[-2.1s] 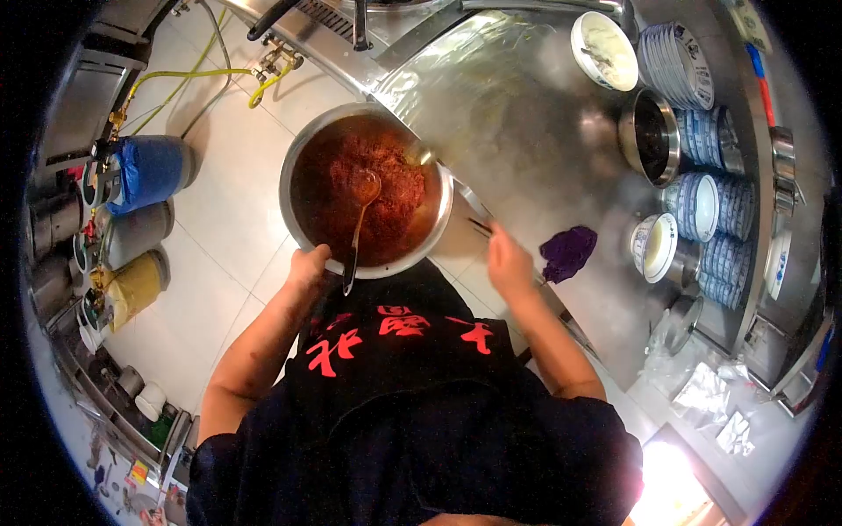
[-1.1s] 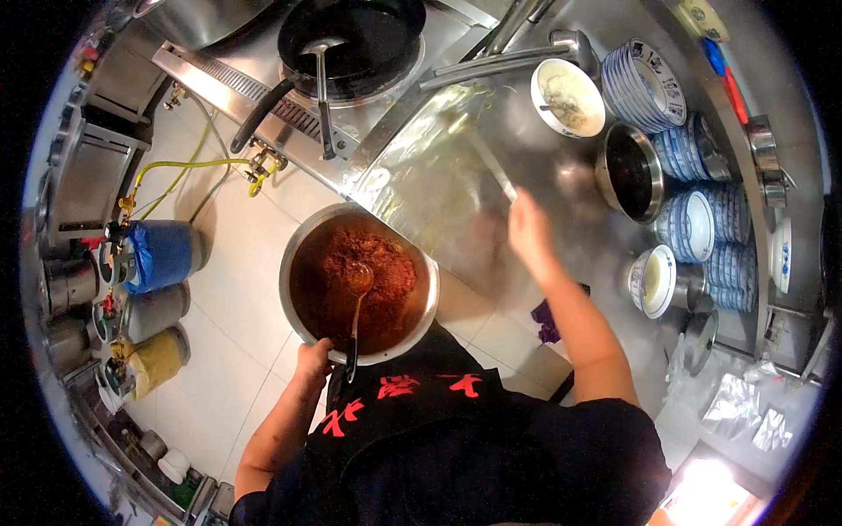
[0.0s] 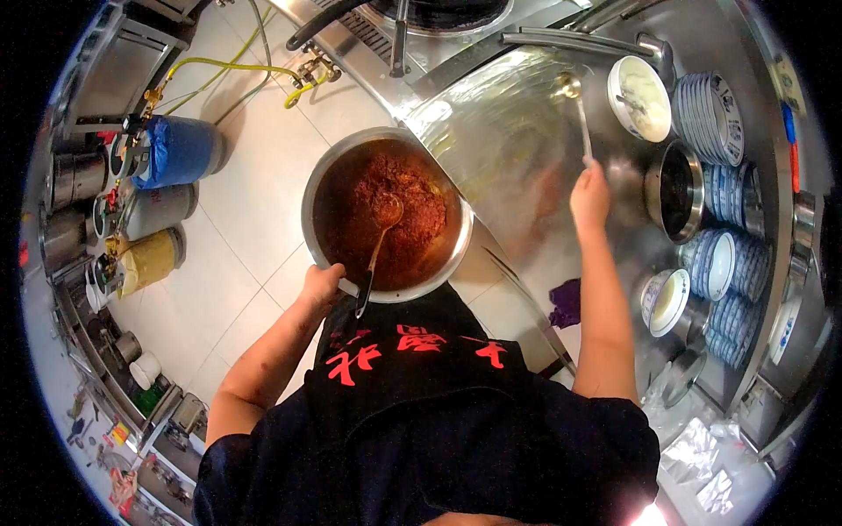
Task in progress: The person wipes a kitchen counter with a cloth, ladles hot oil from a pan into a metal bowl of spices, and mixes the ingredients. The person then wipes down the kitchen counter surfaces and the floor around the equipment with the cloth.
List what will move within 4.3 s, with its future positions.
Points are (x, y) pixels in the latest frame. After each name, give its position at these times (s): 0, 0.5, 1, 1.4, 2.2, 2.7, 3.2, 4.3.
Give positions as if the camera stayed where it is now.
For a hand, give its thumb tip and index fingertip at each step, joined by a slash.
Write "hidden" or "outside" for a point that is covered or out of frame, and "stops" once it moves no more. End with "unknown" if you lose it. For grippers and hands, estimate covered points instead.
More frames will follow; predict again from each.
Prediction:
small steel ladle: (579, 113) (512, 124) (526, 145) (582, 137) (546, 178) (492, 200) (477, 181) (442, 182)
right hand: (588, 169)/(588, 158) (533, 188)/(534, 177) (543, 208)/(543, 198) (583, 195)/(586, 183) (543, 253)/(549, 239) (512, 270)/(515, 257) (498, 233)/(498, 216) (486, 246)/(486, 230)

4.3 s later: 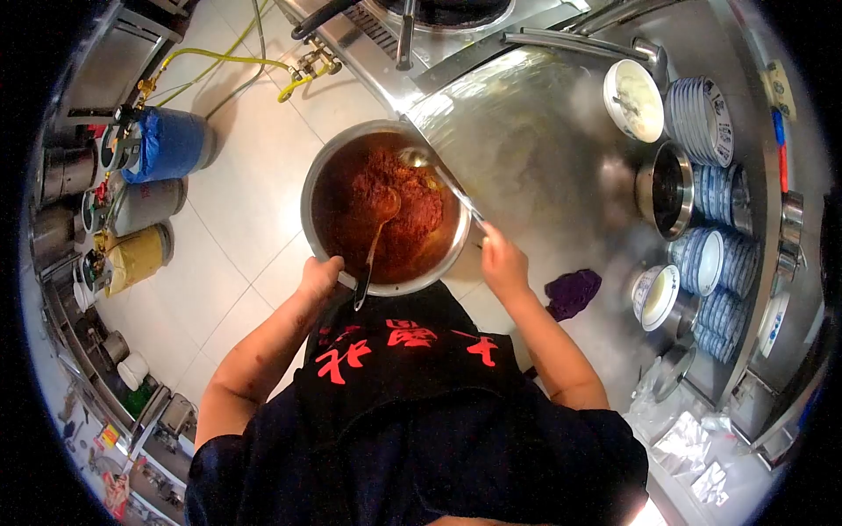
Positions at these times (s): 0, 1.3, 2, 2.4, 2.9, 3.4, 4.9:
large metal bowl of chili oil: (385, 208) (394, 212) (354, 223) (326, 252) (471, 305) (588, 313) (606, 301)
small steel ladle: (442, 176) (664, 217) stops
purple cloth: (572, 293) (572, 293) (579, 293) (596, 308) (607, 354) (566, 391) (421, 133)
left hand: (340, 260)/(342, 266) (347, 266)/(344, 273) (306, 278)/(303, 285) (251, 294)/(250, 280) (347, 333)/(340, 319) (543, 322)/(538, 321) (260, 245)/(272, 236)
right hand: (486, 239)/(486, 223) (660, 255)/(667, 246) (580, 285)/(596, 273) (566, 277)/(588, 272) (594, 337)/(606, 334) (574, 386)/(571, 376) (409, 118)/(417, 100)

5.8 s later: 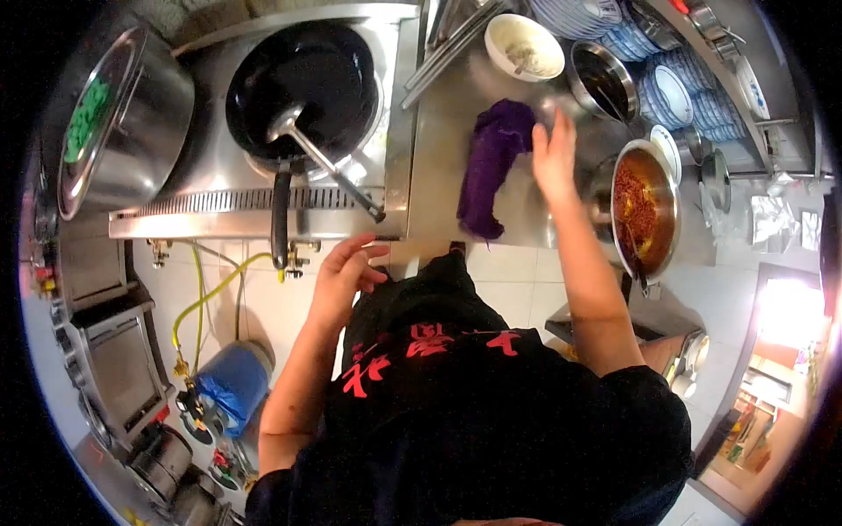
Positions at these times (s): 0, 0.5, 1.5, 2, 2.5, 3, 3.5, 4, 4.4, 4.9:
purple cloth: (495, 164) (490, 139) (457, 93) (441, 150) (528, 166) (529, 161) (506, 104) (435, 150) (544, 173) (472, 99)
bunch of long-handled steel utensils: (450, 50) (458, 43) (448, 39) (446, 53) (441, 73) (448, 62) (450, 51) (447, 51) (437, 60) (432, 66)
left hand: (365, 255)/(373, 238) (426, 105)/(420, 81) (430, 68)/(426, 55) (435, 84)/(428, 72) (442, 97)/(434, 88) (441, 91)/(434, 85) (442, 82)/(434, 64) stops
right hand: (538, 129)/(560, 110) (478, 121)/(496, 103) (456, 70)/(453, 62) (447, 147)/(442, 148) (559, 159)/(550, 147) (538, 185)/(561, 163) (491, 110)/(497, 91) (429, 172)/(424, 150) (533, 191)/(543, 175) (444, 121)/(446, 99)

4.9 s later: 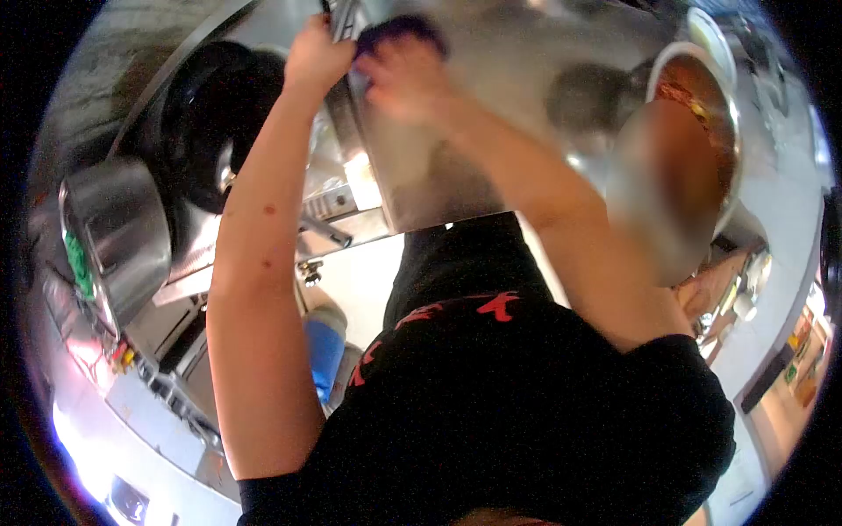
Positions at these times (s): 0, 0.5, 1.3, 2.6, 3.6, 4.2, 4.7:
purple cloth: (401, 45) (548, 102) (362, 64) (420, 172) (439, 88) (477, 158) (431, 220)
bunch of long-handled steel utensils: (345, 16) (375, 36) hidden (353, 8) outside hidden hidden
left hand: (346, 39)/(325, 20) (375, 45)/(354, 34) (335, 27)/(318, 21) (350, 51)/(332, 34) (381, 51)/(358, 43) (349, 105)/(320, 49) (332, 358)/(314, 351)
right hand: (376, 91)/(367, 61) (535, 129)/(543, 102) (330, 100)/(328, 89) (446, 192)/(436, 164) (440, 121)/(430, 108) (470, 184)/(464, 163) (453, 236)/(429, 239)

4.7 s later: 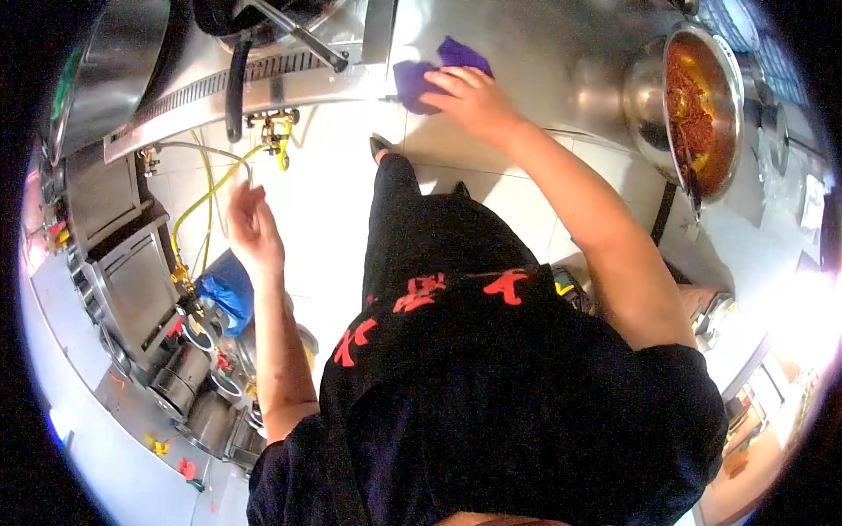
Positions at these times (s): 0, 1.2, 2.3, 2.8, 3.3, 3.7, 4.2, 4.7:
purple cloth: (438, 75) (430, 138) (405, 74) (401, 75) (410, 125) (391, 144) (407, 98) (404, 88)
left hand: (260, 203)/(244, 185) (356, 203)/(353, 198) (366, 183)/(352, 176) (364, 181)/(352, 175) (370, 176)/(364, 169) (388, 142)/(394, 140) (405, 89)/(409, 88) (400, 84)/(408, 80)
right hand: (453, 104)/(428, 95) (425, 132)/(434, 126) (406, 91)/(407, 80) (401, 91)/(403, 84) (413, 121)/(413, 116) (398, 156)/(392, 145) (433, 158)/(428, 154) (435, 158)/(431, 154)

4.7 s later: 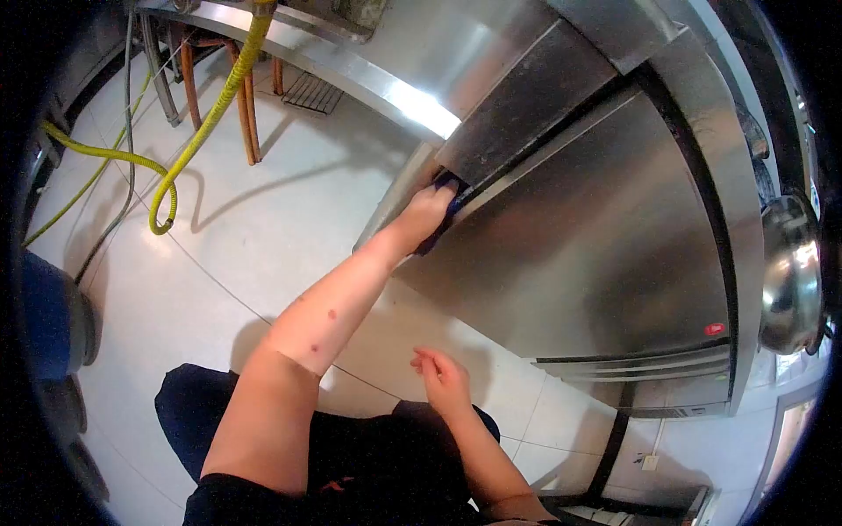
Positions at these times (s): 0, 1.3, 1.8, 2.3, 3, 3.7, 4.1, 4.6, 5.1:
purple cloth: (445, 204) (378, 280) (358, 312) (434, 269) (699, 173) (358, 266) (343, 316) (375, 262) (394, 221)
left hand: (453, 187)/(453, 198) (365, 264)/(369, 277) (355, 288)/(362, 300) (436, 268)/(446, 255) (704, 102)/(722, 127) (352, 242)/(363, 248) (276, 278)/(280, 265) (184, 299)/(192, 293) (170, 300)/(179, 300)
right hand: (425, 360)/(418, 350) (403, 366)/(396, 357) (397, 356)/(392, 346) (406, 367)/(403, 358) (396, 373)/(394, 363) (395, 381)/(390, 367) (358, 330)/(356, 306) (379, 255)/(385, 239) (376, 241)/(384, 225)

